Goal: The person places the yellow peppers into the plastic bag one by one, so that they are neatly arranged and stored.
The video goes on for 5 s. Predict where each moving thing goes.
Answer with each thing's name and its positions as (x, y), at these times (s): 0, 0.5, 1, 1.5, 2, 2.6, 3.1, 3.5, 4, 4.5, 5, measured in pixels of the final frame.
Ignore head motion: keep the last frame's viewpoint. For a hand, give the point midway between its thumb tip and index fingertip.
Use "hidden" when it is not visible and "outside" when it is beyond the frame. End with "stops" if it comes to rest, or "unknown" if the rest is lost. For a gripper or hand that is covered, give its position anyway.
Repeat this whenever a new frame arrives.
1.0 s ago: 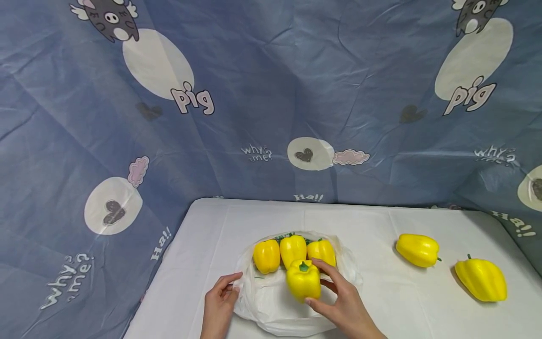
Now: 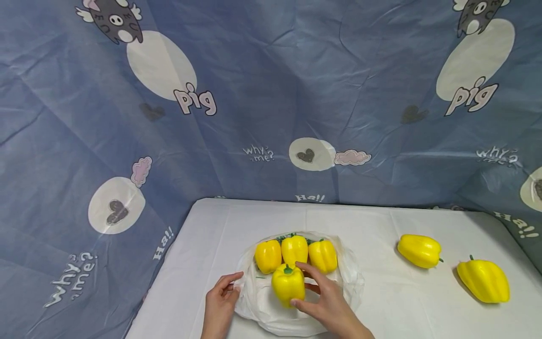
yellow bell pepper: (288, 285) (281, 288) (274, 292) (270, 295) stops
right hand: (286, 281) (278, 283) (272, 286) (269, 286) (266, 288) (272, 283) (278, 281) (285, 281) (301, 281) (313, 282) (324, 280)

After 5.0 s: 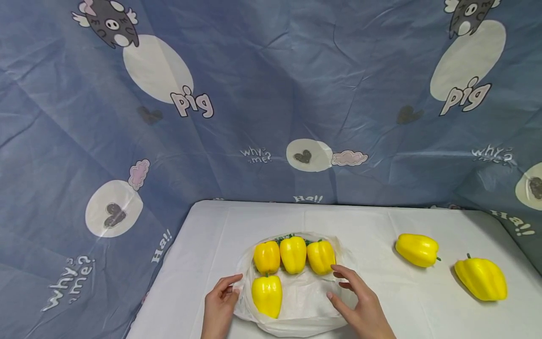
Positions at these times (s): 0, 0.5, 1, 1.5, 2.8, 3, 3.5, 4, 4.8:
yellow bell pepper: (417, 250) (417, 250) (417, 250) (417, 250) (417, 250) (417, 250) (417, 250) (416, 249) (406, 245)
right hand: (322, 280) (339, 275) (360, 270) (379, 266) (420, 252) (422, 251) (426, 247) (423, 243) (408, 240)

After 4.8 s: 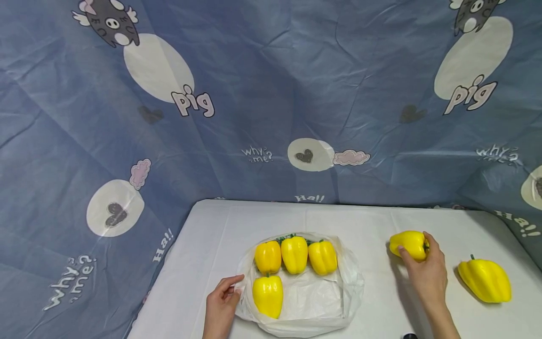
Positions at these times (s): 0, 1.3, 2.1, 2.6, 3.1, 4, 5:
yellow bell pepper: (409, 246) (400, 248) (389, 251) (384, 252) (377, 253) (358, 262) (341, 268)
right hand: (410, 240) (401, 247) (388, 248) (385, 248) (379, 246) (359, 252) (342, 257)

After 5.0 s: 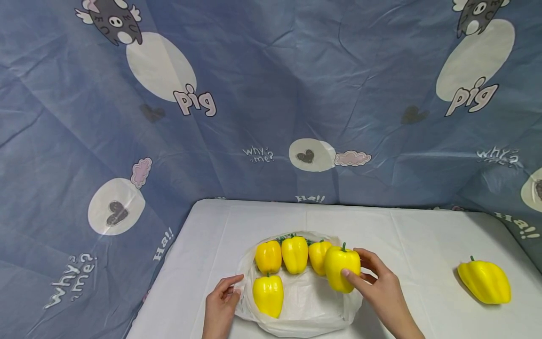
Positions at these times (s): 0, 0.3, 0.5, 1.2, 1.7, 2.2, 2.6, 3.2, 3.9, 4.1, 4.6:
yellow bell pepper: (342, 268) (336, 271) (331, 274) (315, 283) (307, 290) (300, 295) stops
right hand: (342, 257) (335, 260) (330, 264) (312, 273) (304, 280) (296, 284) (295, 281) (296, 279) (299, 279) (304, 276) (318, 272)

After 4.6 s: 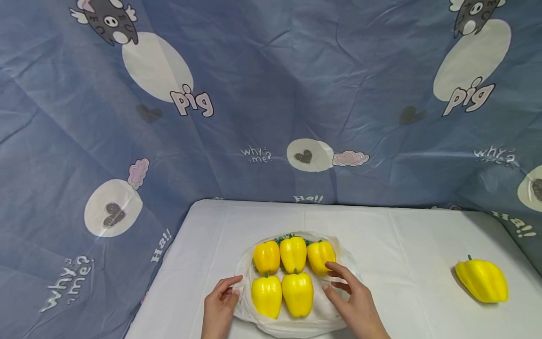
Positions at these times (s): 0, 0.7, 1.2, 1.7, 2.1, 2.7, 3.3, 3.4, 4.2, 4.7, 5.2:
right hand: (316, 272) (337, 272) (347, 271) (360, 272) (376, 275) (397, 279) (428, 284) (434, 285) (471, 284) (479, 271) (481, 270)

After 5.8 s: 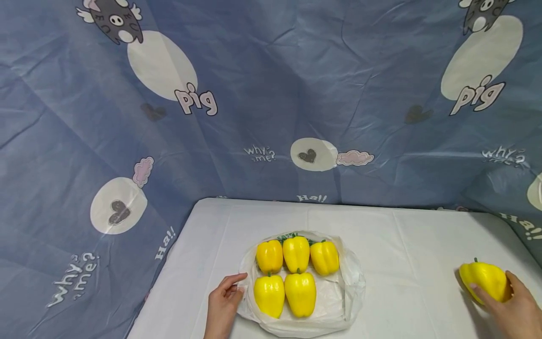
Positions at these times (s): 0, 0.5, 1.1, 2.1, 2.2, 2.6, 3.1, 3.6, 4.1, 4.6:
yellow bell pepper: (485, 283) (485, 283) (480, 286) (463, 289) (461, 288) (453, 287) (443, 286) (431, 282) (422, 282) (413, 282)
right hand: (489, 282) (489, 284) (483, 285) (467, 288) (464, 288) (456, 285) (447, 283) (435, 279) (424, 279) (414, 279)

